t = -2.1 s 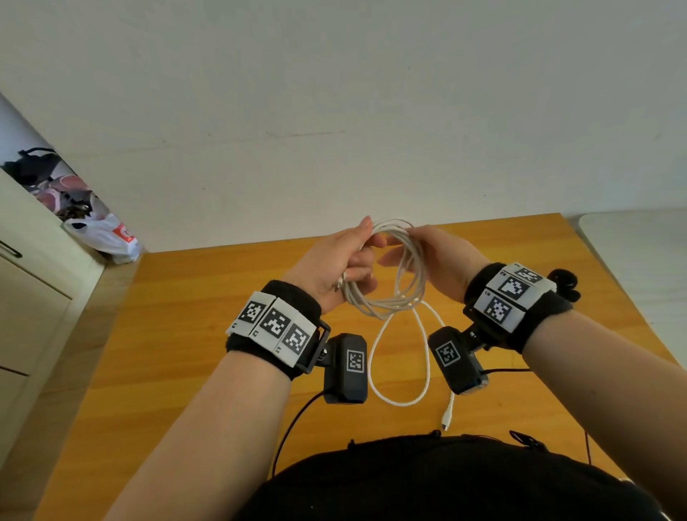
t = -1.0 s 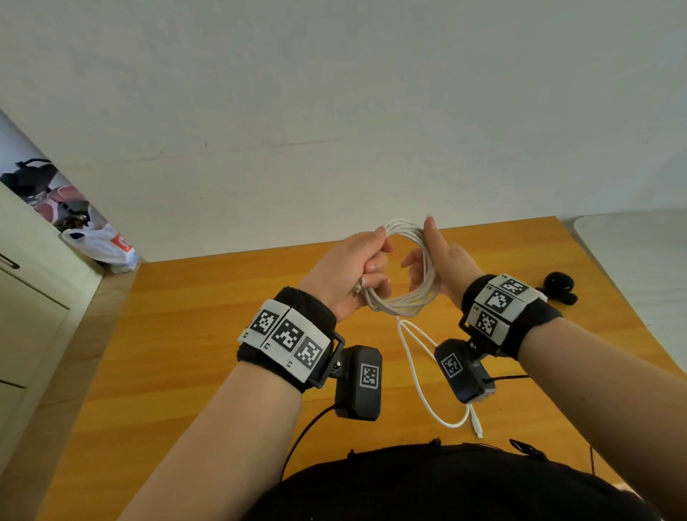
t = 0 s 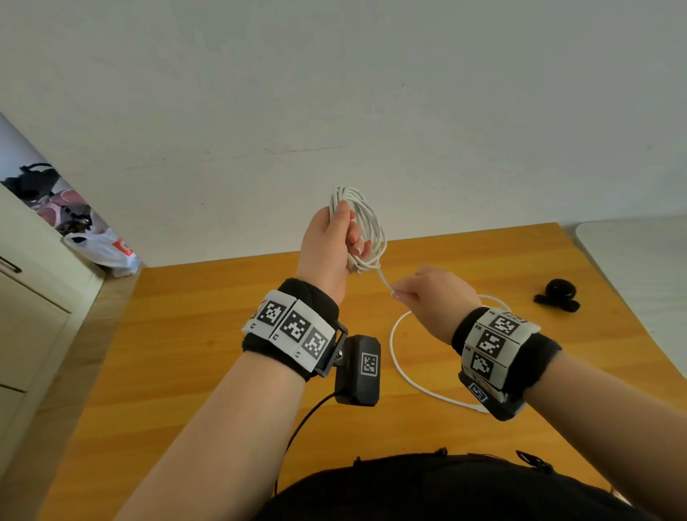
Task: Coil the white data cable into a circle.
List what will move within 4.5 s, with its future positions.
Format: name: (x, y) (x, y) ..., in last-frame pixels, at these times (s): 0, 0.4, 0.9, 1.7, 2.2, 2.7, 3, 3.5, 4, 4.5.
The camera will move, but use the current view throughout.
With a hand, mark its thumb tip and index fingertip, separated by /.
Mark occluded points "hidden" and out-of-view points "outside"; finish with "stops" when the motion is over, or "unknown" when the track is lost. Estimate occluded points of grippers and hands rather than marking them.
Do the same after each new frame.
white data cable: (362, 231) (360, 235) (361, 238) (379, 264) (382, 266) (394, 270) (405, 271) (410, 272) (407, 262) (387, 232)
left hand: (343, 202)/(354, 219) (364, 210)/(372, 227) (374, 225)/(373, 231) (390, 248)/(384, 264) (403, 253)/(395, 262) (405, 249)/(402, 262) (413, 242)/(408, 264) (403, 237)/(406, 258) (391, 225)/(401, 245) (347, 198)/(362, 217)
right hand: (395, 287)/(408, 306) (396, 280)/(386, 282) (384, 284)/(389, 284) (393, 271)/(423, 273) (409, 238)/(413, 233) (433, 242)/(408, 226) (406, 248)/(406, 240) (412, 228)/(409, 228) (412, 238)/(411, 252) (427, 234)/(406, 270)

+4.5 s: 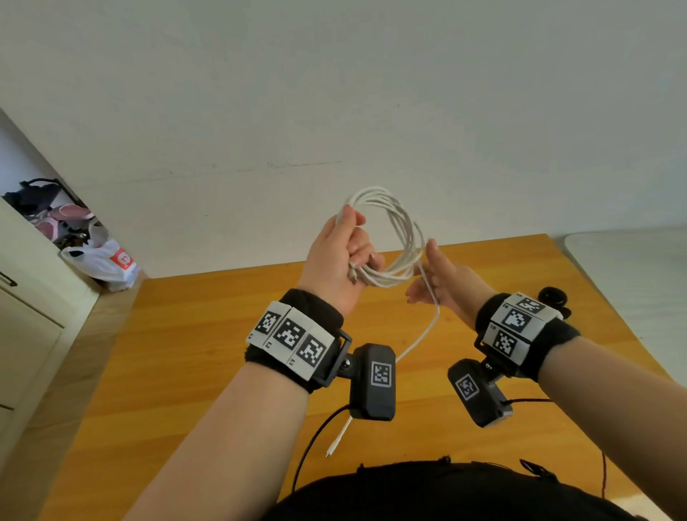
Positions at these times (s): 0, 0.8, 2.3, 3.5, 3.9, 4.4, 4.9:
white data cable: (385, 238) (360, 231) (363, 242) (390, 271) (403, 284) (414, 279) (403, 265)
left hand: (348, 206)/(363, 224) (351, 205)/(366, 220) (371, 219)/(379, 220) (397, 248)/(398, 260) (415, 252)/(414, 261) (404, 244)/(401, 247) (368, 233)/(380, 245)
right hand: (423, 242)/(404, 276) (413, 281)/(385, 268) (399, 299)/(380, 293) (416, 272)/(411, 252) (416, 254)/(399, 242) (419, 243)/(410, 242) (426, 225)/(414, 238)

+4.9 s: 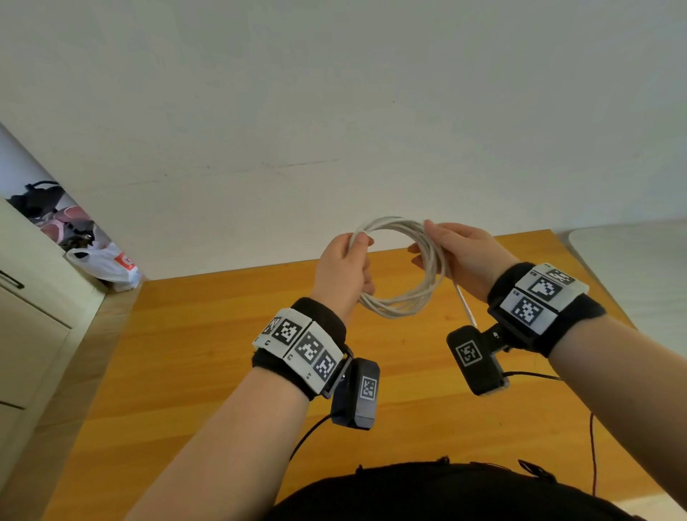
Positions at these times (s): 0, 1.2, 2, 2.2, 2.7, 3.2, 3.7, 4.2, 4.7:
white data cable: (398, 266) (386, 261) (381, 262) (379, 263) (375, 263) (374, 266) (396, 275) (459, 289) (534, 306)
left hand: (362, 234)/(374, 246) (345, 240)/(360, 247) (341, 241)/(355, 248) (337, 242)/(350, 250) (334, 244)/(349, 254) (334, 250)/(350, 259) (360, 253)/(375, 264) (418, 268)/(436, 282) (516, 286)/(499, 286)
right hand: (421, 225)/(410, 238) (412, 275)/(412, 270) (412, 281)/(417, 269) (410, 283)/(415, 272) (411, 275)/(411, 267) (410, 262)/(403, 262) (421, 246)/(414, 257) (494, 244)/(484, 261) (565, 265)/(555, 278)

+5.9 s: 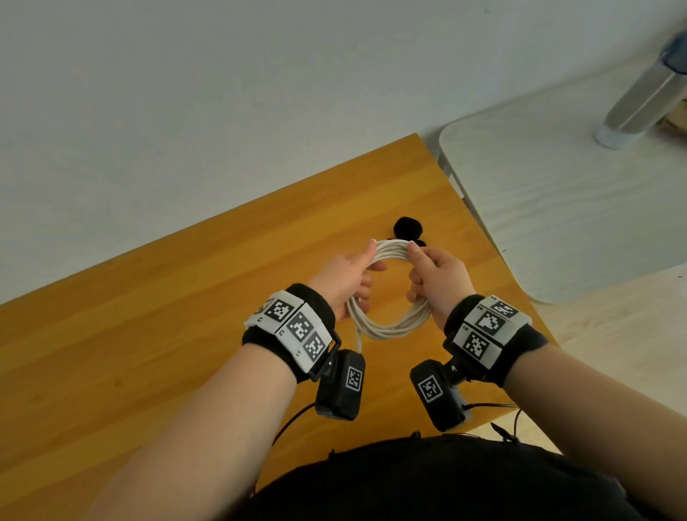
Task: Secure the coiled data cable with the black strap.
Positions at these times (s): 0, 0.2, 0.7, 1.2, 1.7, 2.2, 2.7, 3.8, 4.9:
white data cable: (390, 289) (383, 283) (346, 275) (315, 274) (259, 285) (236, 301) (225, 284) (255, 266) (273, 267)
black strap: (408, 231) (408, 231) (384, 222) (327, 260) (279, 251) (246, 253) (280, 263) (271, 311) (271, 291)
left hand: (378, 238)/(387, 270) (367, 238)/(376, 266) (323, 235)/(334, 259) (318, 256)/(309, 258) (247, 263)/(248, 273) (226, 276)/(219, 292) (182, 245)/(215, 264) (232, 246)/(245, 277) (254, 259)/(268, 243)
right hand: (408, 243)/(399, 255) (408, 231)/(395, 257) (394, 224)/(389, 219) (319, 256)/(318, 242) (307, 260)/(298, 256) (270, 223)/(287, 221) (241, 205)/(246, 213) (256, 264)/(263, 253) (262, 221)/(264, 220)

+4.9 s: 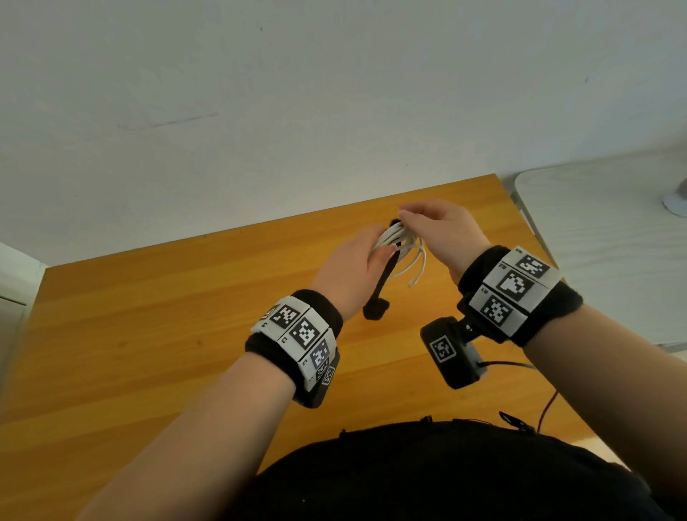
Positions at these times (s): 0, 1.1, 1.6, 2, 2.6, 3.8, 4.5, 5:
white data cable: (401, 250) (375, 265) (372, 265) (374, 267) (376, 265) (364, 258) (357, 275) (386, 282)
black strap: (384, 274) (385, 269) (385, 270) (384, 270) (385, 272) (372, 266) (396, 231) (413, 233)
left hand: (391, 239)/(396, 230) (361, 219)/(369, 233) (358, 216)/(365, 234) (357, 219)/(366, 233) (353, 215)/(364, 227) (340, 213)/(346, 235) (356, 229)/(364, 227) (404, 255)/(401, 247)
right hand: (401, 210)/(395, 211) (407, 249)/(409, 235) (404, 248)/(407, 248) (393, 269)/(400, 255) (391, 274)/(392, 271) (376, 275)/(399, 278) (402, 230)/(392, 233) (403, 222)/(395, 227)

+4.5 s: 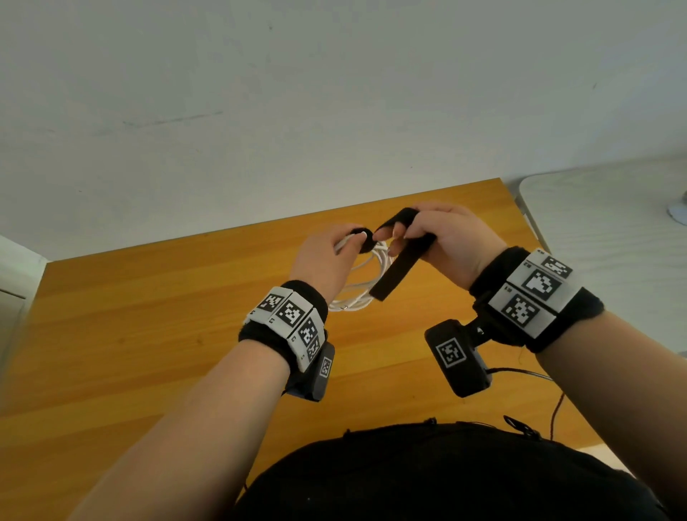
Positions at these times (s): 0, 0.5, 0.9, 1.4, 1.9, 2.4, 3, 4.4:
white data cable: (361, 277) (390, 285) (398, 280) (384, 266) (375, 263) (369, 267) (386, 295) (367, 259)
black strap: (401, 234) (418, 236) (410, 233) (380, 222) (378, 241) (395, 237) (406, 237) (373, 236)
left hand: (361, 231)/(368, 230) (409, 259)/(405, 250) (413, 258)/(414, 225) (383, 224)/(380, 218) (373, 225)/(369, 217) (369, 225)/(372, 212) (411, 265)/(408, 261) (365, 226)/(354, 216)
right hand: (408, 234)/(398, 236) (408, 225)/(400, 230) (399, 226)/(395, 231) (420, 223)/(417, 224) (375, 250)/(383, 242) (393, 234)/(393, 249) (400, 201)/(399, 205) (381, 252)/(383, 254)

